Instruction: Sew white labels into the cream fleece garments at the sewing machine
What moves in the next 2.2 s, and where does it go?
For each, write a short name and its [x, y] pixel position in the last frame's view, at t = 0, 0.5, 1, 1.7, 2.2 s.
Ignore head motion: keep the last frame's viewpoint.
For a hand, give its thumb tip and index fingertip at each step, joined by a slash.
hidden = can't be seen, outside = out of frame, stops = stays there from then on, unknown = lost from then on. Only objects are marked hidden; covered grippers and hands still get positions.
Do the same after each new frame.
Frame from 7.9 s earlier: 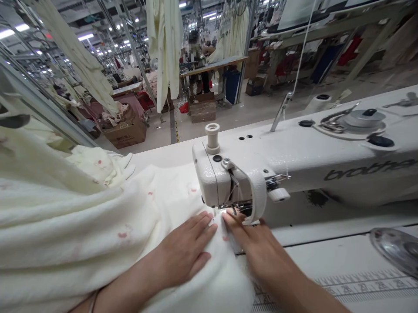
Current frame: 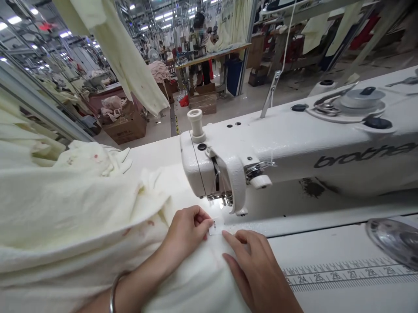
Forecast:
cream fleece garment: [131, 230] [134, 228] [132, 233] [134, 229] [134, 221]
small white label: [216, 227] [216, 227] [217, 227] [218, 226] [211, 209]
left hand: [211, 220]/[210, 224] [211, 220]/[210, 225] [206, 253]/[221, 232] [208, 258]/[221, 235] [200, 238]/[212, 219]
right hand: [231, 253]/[221, 232] [230, 252]/[222, 231] [232, 251]/[222, 231] [236, 244]/[225, 228] unknown

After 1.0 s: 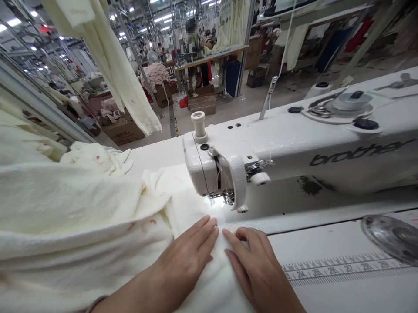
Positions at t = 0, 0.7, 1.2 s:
cream fleece garment: [137, 230] [138, 226] [138, 219]
small white label: [218, 224] [219, 224] [212, 207]
left hand: [208, 250]/[222, 230] [209, 255]/[222, 233] [202, 236]/[213, 217]
right hand: [233, 248]/[223, 229] [237, 240]/[225, 226] unknown

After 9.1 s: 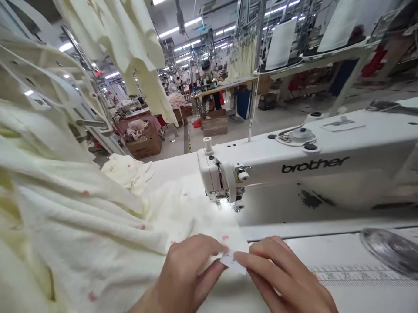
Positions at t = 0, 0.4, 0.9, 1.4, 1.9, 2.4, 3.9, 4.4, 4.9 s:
cream fleece garment: [137, 239] [137, 239] [137, 239] [137, 239] [161, 230] [162, 231] [160, 230] [160, 225] [159, 225]
small white label: [233, 262] [226, 256] [231, 238] [227, 219] [228, 221] [228, 221] [228, 220] [219, 209] [218, 208]
left hand: [228, 272]/[230, 253] [230, 248]/[218, 259] [228, 231]/[223, 238] [223, 216]/[221, 221] [223, 218]/[221, 222] [222, 217]/[222, 222] [221, 249]/[231, 227] [210, 235]/[220, 218] [210, 233]/[218, 217]
right hand: [256, 267]/[237, 257] [239, 252]/[232, 251] [249, 247]/[245, 247] [250, 241]/[241, 229] [250, 234]/[236, 225] [250, 235]/[235, 225] [250, 209]/[234, 210] [243, 227]/[225, 215] [242, 223]/[223, 214]

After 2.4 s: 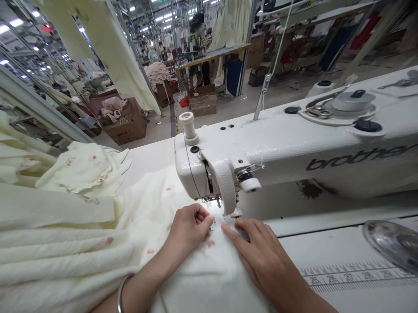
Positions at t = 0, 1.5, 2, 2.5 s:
cream fleece garment: [137, 239] [137, 236] [136, 230] [136, 229]
small white label: [217, 223] [216, 221] [207, 209] [205, 207]
left hand: [210, 216]/[210, 223] [208, 257]/[220, 230] [196, 240]/[207, 219] [195, 238]/[205, 217]
right hand: [243, 240]/[225, 227] [243, 208]/[223, 208] [235, 232]/[213, 216] [233, 225]/[211, 213]

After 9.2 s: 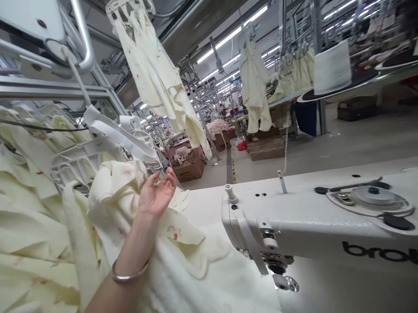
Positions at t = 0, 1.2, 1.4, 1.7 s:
left hand: [160, 172]/[168, 168] outside outside outside

